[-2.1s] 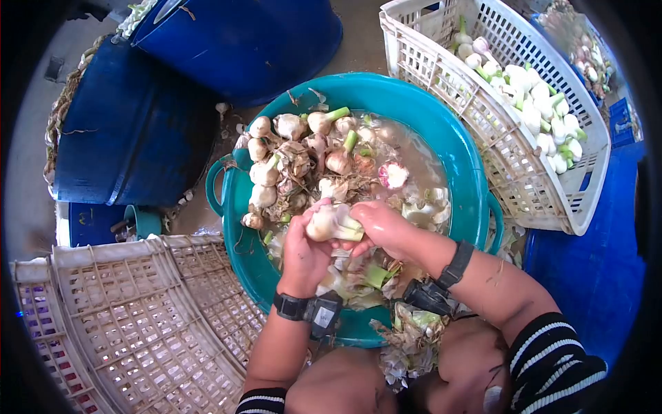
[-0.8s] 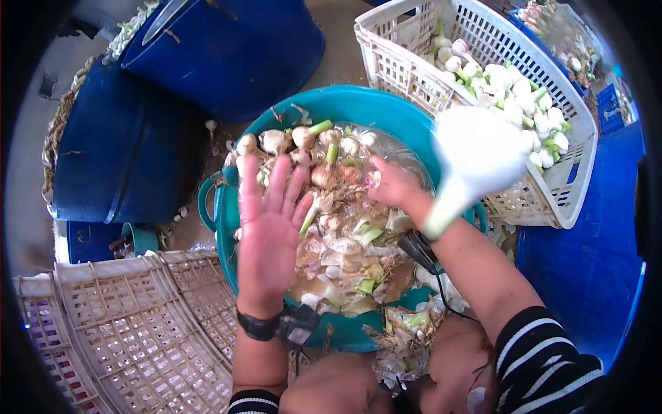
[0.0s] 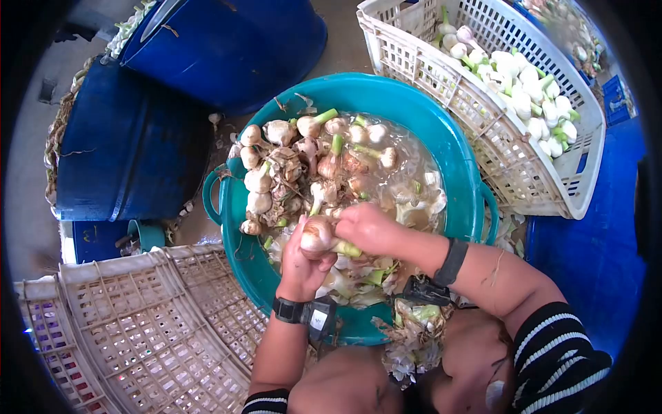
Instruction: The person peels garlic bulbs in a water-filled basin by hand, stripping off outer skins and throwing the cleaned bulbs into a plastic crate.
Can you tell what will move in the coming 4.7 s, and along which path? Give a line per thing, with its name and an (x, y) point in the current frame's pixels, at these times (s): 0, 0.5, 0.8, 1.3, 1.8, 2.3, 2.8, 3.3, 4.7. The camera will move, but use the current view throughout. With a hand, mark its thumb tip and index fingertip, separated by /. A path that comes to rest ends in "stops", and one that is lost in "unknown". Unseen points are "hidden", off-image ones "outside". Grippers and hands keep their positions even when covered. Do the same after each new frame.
garlic bulb with reddish root end: (318, 236) (318, 241) (323, 241) (344, 209) (298, 239) (295, 236) (439, 25) hidden hidden
garlic bulb with long green stem: (388, 157) (388, 157) (388, 157) (388, 157) (388, 157) (388, 157) (375, 158) hidden (301, 220)
left hand: (299, 215)/(327, 216) (299, 218)/(328, 215) (299, 216)/(331, 214) (330, 238)/(329, 215) (271, 226)/(295, 220) (289, 225)/(303, 222) (276, 195)/(296, 170) (314, 226)/(318, 236) (288, 226)/(290, 221)
right hand: (335, 229)/(340, 233) (334, 238)/(343, 250) (338, 236)/(344, 247) (349, 202)/(339, 214) (365, 219)/(363, 212) (368, 214)/(382, 234) (369, 164)/(375, 141) (339, 250)/(343, 247) (353, 282)/(354, 277)

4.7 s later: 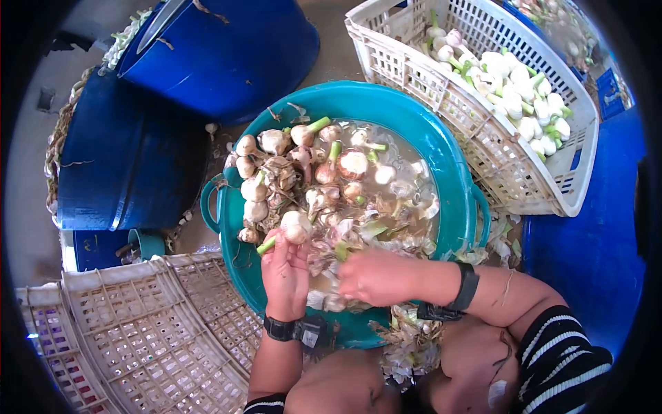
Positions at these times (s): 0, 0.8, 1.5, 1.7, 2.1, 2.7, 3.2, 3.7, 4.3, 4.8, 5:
garlic bulb with long green stem: (295, 227) (296, 250) (503, 29) (523, 56) stops
small white garlic bulb: (385, 174) (385, 174) (330, 219) (313, 233) (318, 251) (332, 220) (290, 256) (293, 249) hidden hidden hidden
small garlic bulb with green stem: (359, 138) (359, 138) (359, 138) (359, 138) (359, 138) (359, 138) (359, 138) (359, 138) (359, 138) (359, 138) (364, 152)
left hand: (283, 234)/(284, 228) (278, 233)/(291, 236) (279, 205)/(295, 186) (290, 221)/(326, 209) (311, 239)/(320, 226) (321, 244)/(318, 222) (268, 236)/(283, 236) (268, 237)/(289, 229) (296, 232)/(306, 216) (289, 223)/(315, 222) (292, 228)/(307, 228)
right hand: (346, 286)/(348, 281) (354, 241)/(366, 238) (362, 171)/(367, 165) (313, 212)/(309, 198) (332, 242)/(339, 247) (336, 215)/(328, 228) (372, 199)/(364, 198) (338, 294)/(356, 280) (386, 145)/(388, 142) (358, 220)/(354, 213) (364, 164)/(356, 149)

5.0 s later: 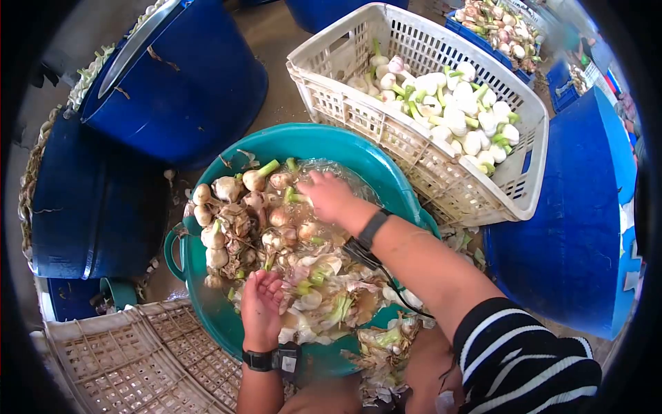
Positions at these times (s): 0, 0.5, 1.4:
small garlic bulb with green stem: (306, 197) (246, 283) (261, 292)
left hand: (250, 272)/(265, 271) (241, 268)/(266, 258) (264, 276)/(272, 253)
right hand: (313, 203)/(304, 189) (261, 259)/(260, 248) (291, 282)/(298, 291)

